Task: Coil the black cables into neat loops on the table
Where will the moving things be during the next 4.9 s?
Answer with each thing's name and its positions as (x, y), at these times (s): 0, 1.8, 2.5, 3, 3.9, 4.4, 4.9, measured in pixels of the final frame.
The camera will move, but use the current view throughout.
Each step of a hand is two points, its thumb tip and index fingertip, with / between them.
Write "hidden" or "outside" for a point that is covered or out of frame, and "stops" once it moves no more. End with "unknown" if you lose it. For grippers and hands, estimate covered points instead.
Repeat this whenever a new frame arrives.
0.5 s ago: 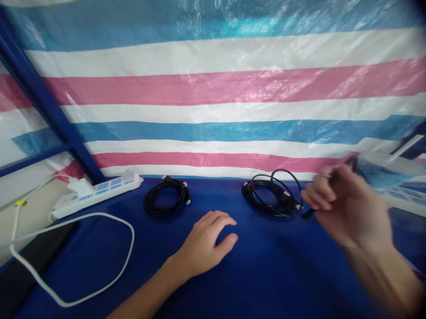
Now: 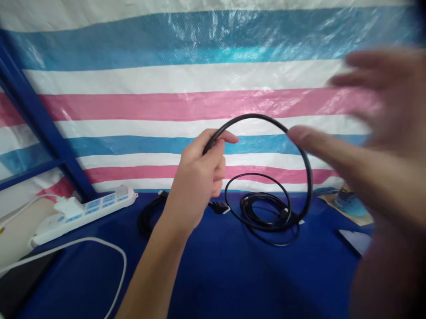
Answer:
black HDMI cable: (266, 168) (262, 221) (265, 228) (240, 205) (252, 184) (253, 182) (224, 166)
left hand: (222, 142)/(238, 143) (274, 191)/(286, 189) (224, 160)/(253, 166) unknown
right hand: (298, 136)/(337, 71) (238, 196)/(238, 103) (287, 171)/(268, 155) (270, 194)/(250, 190) (271, 153)/(254, 123) (311, 123)/(318, 192) (303, 147)/(256, 159)

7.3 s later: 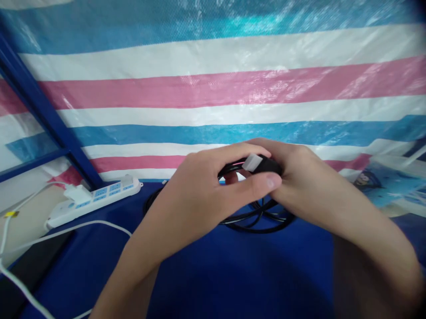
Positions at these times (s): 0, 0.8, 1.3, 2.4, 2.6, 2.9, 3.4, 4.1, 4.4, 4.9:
black HDMI cable: (256, 197) (251, 205) (236, 204) (220, 196) (219, 175) (231, 141) (203, 134) (235, 170) (236, 145) (241, 160)
left hand: (273, 181)/(280, 169) (245, 187)/(253, 187) (251, 172)/(220, 199) (220, 160)/(179, 190) (174, 127)/(164, 165) (177, 89)/(162, 142) (147, 121)/(158, 151) (234, 139)/(197, 169) (230, 119)/(211, 160) (212, 102)/(246, 150)
right hand: (254, 174)/(234, 166) (257, 178)/(235, 173) (245, 168)/(227, 169) (248, 152)/(252, 186) (281, 119)/(267, 144) (287, 98)/(251, 139) (295, 113)/(236, 122) (242, 148)/(248, 154) (256, 130)/(249, 125) (250, 142)/(251, 151)

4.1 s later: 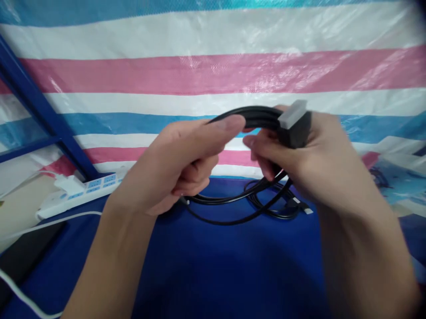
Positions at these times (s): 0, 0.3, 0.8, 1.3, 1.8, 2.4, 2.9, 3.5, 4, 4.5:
black HDMI cable: (240, 159) (242, 128) (246, 149) (258, 169) (250, 172) (227, 176) (226, 127) (176, 173) (162, 186) (165, 188)
left hand: (242, 117)/(193, 155) (239, 88)/(211, 143) (215, 68)/(254, 136) (268, 188)/(275, 160) (255, 166)/(255, 154) (228, 159)/(227, 159) (204, 111)/(209, 109) (164, 160)/(165, 161) (149, 180)/(147, 176) (158, 187)/(154, 176)
right hand: (248, 135)/(255, 141) (266, 114)/(258, 107) (257, 128)/(257, 139) (262, 161)/(231, 146) (260, 146)/(244, 147) (240, 151)/(238, 160) (252, 127)/(252, 114) (192, 161)/(189, 162) (168, 175)/(173, 168) (174, 181)/(177, 173)

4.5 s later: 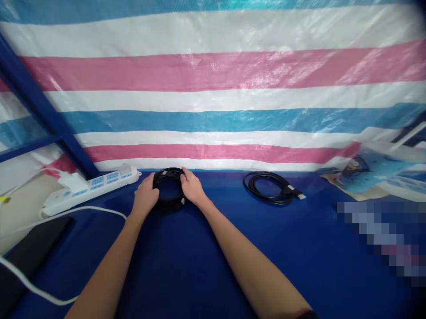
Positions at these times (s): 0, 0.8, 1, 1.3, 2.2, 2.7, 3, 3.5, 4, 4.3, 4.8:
black HDMI cable: (270, 187) (272, 196) (276, 208) (257, 208) (250, 209) (240, 247) (246, 259) (256, 250) (230, 233) (242, 252) (230, 235)
left hand: (162, 181)/(158, 172) (240, 210)/(237, 212) (232, 205)/(232, 209) (224, 199)/(225, 198) (231, 218)/(227, 206) (240, 236)/(230, 227) (240, 231)/(231, 237) (233, 233)/(233, 239) (214, 208)/(222, 210) (226, 220)/(229, 233) (200, 204)/(189, 232)
right hand: (177, 175)/(180, 169) (235, 210)/(234, 205) (227, 229)/(222, 215) (271, 197)/(289, 172) (245, 223)/(235, 213) (243, 251)/(235, 245) (238, 252)/(234, 252) (245, 227)/(238, 225) (242, 222)/(232, 222) (241, 227)/(235, 227) outside/(207, 259)

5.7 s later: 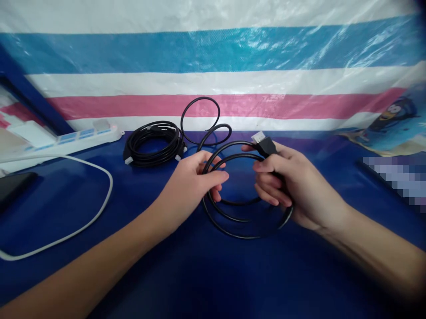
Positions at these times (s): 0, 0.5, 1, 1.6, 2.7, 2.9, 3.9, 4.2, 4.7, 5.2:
black HDMI cable: (246, 186) (236, 182) (238, 179) (241, 177) (248, 187) (255, 163) (238, 188) (247, 205) (252, 233) (230, 191)
left hand: (230, 172)/(224, 170) (220, 160)/(214, 177) (231, 163)/(235, 165) (242, 174)/(213, 200) (253, 179)/(258, 192) (249, 175)/(251, 177) (231, 174)/(230, 168) (253, 195)/(254, 189) (237, 192)/(272, 189) (221, 163)/(226, 136)
right hand: (252, 164)/(252, 154) (241, 165)/(236, 163) (244, 163)/(242, 161) (245, 159)/(243, 166) (254, 165)/(265, 187) (270, 142)/(275, 159) (243, 174)/(247, 178) (247, 182)/(260, 189) (246, 195)/(259, 203) (235, 170)/(235, 172)

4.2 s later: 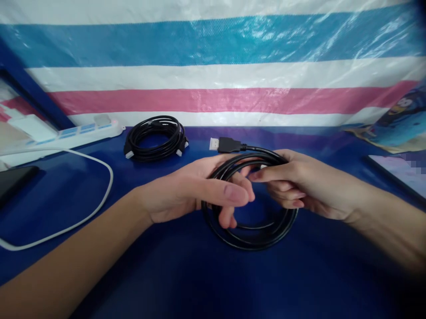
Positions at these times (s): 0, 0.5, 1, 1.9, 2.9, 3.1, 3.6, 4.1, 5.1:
black HDMI cable: (250, 197) (255, 225) (232, 184) (233, 174) (235, 183) (233, 175) (210, 124) (241, 166) (236, 185)
left hand: (257, 183)/(257, 180) (240, 182)/(277, 179) (224, 154)/(229, 127) (219, 149)/(221, 144) (225, 157)/(227, 160) (206, 143)/(211, 148) (163, 116)/(168, 122) (233, 143)/(224, 172) (215, 135)/(192, 171)
right hand: (249, 175)/(263, 182) (248, 188)/(262, 196) (237, 163)/(237, 165) (247, 151)/(243, 158) (249, 162)/(245, 164) (256, 150)/(242, 157) (309, 112)/(238, 135) (253, 152)/(250, 150) (249, 153)/(245, 159)

